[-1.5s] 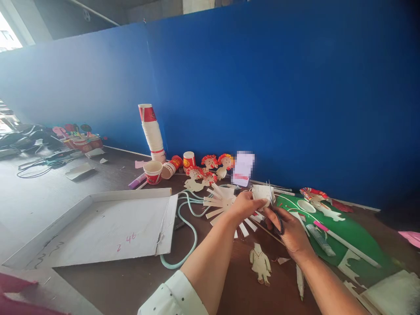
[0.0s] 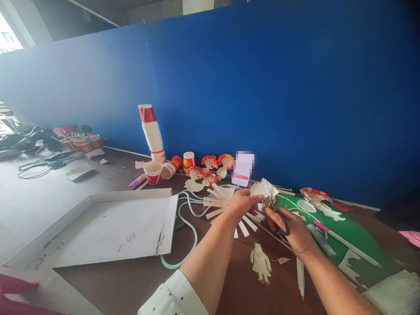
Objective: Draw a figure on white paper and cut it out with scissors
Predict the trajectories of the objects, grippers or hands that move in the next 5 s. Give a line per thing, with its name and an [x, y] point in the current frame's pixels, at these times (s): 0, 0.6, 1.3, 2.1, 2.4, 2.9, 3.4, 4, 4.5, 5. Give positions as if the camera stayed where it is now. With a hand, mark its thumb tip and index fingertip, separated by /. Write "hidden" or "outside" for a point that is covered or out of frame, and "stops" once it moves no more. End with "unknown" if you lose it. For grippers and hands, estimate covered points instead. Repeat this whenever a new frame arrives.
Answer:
right hand: [267, 208]/[275, 226] [267, 210]/[269, 223] [265, 211]/[267, 222] [264, 212]/[262, 217] [264, 212]/[263, 219] [263, 212]/[264, 221] [263, 213]/[266, 223] [264, 215]/[268, 227] stops

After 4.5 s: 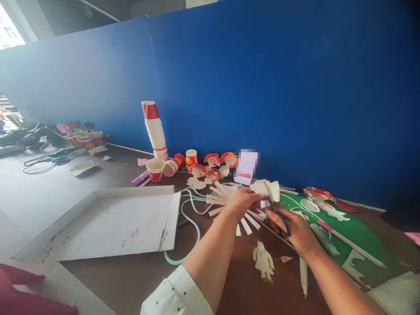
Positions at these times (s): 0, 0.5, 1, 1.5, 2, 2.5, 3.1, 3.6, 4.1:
right hand: [267, 213]/[273, 227] [267, 212]/[274, 225] [268, 209]/[268, 218] [268, 209]/[269, 220] [268, 209]/[266, 215] [267, 211]/[270, 222] stops

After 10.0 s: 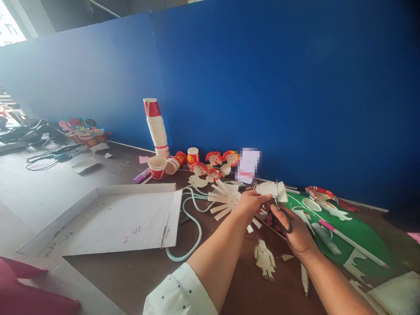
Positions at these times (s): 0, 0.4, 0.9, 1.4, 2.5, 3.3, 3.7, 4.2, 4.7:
black-handled scissors: [281, 211] [281, 211] [281, 211] [281, 211] [281, 211] [280, 210] [276, 213] [273, 216] [271, 211]
white paper piece with drawn figure: [271, 191] [271, 191] [271, 190] [271, 191] [271, 191] [270, 188] [266, 188] [262, 187] [260, 188]
left hand: [273, 194]/[268, 201] [273, 194]/[267, 201] [273, 194]/[268, 201] [273, 194]/[267, 201] [273, 194]/[267, 200] [274, 193]/[265, 198] [266, 189]/[261, 195] [259, 189]/[256, 194] [258, 192]/[254, 195]
right hand: [272, 206]/[270, 216] [272, 207]/[269, 216] [272, 206]/[272, 219] [272, 207]/[272, 218] [272, 206]/[272, 218] [270, 207]/[268, 215] [267, 209]/[265, 213] [268, 218]/[272, 212] [269, 220]/[267, 200]

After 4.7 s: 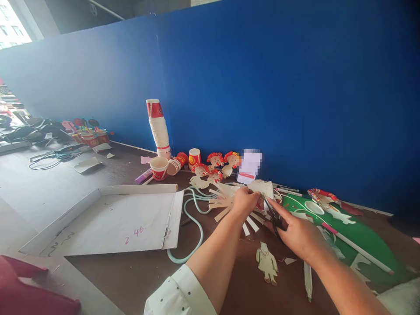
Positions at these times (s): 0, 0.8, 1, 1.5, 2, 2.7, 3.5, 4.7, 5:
black-handled scissors: [273, 214] [283, 214] [281, 215] stops
white paper piece with drawn figure: [262, 190] [265, 190] [265, 192] [266, 192] [270, 191] stops
left hand: [260, 194]/[255, 197] [264, 193]/[259, 198] [264, 194]/[259, 198] [263, 193]/[257, 196] [272, 193]/[264, 198] stops
right hand: [271, 222]/[269, 202] [278, 215]/[269, 208] [276, 216]/[270, 218] [273, 215]/[274, 226] [271, 214]/[272, 223] [271, 213]/[272, 225] [273, 212]/[273, 224] [274, 214]/[276, 228] [273, 214]/[276, 228]

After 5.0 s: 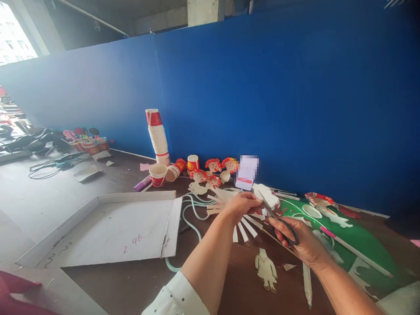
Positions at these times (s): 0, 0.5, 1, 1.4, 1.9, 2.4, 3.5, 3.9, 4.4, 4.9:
right hand: [270, 219]/[274, 233] [268, 222]/[274, 233] [268, 219]/[276, 235] [268, 223]/[277, 236] [268, 222]/[274, 235] [268, 224]/[277, 236] [268, 220]/[274, 236] [268, 220]/[274, 234] [267, 222]/[274, 236] [266, 222]/[262, 223]

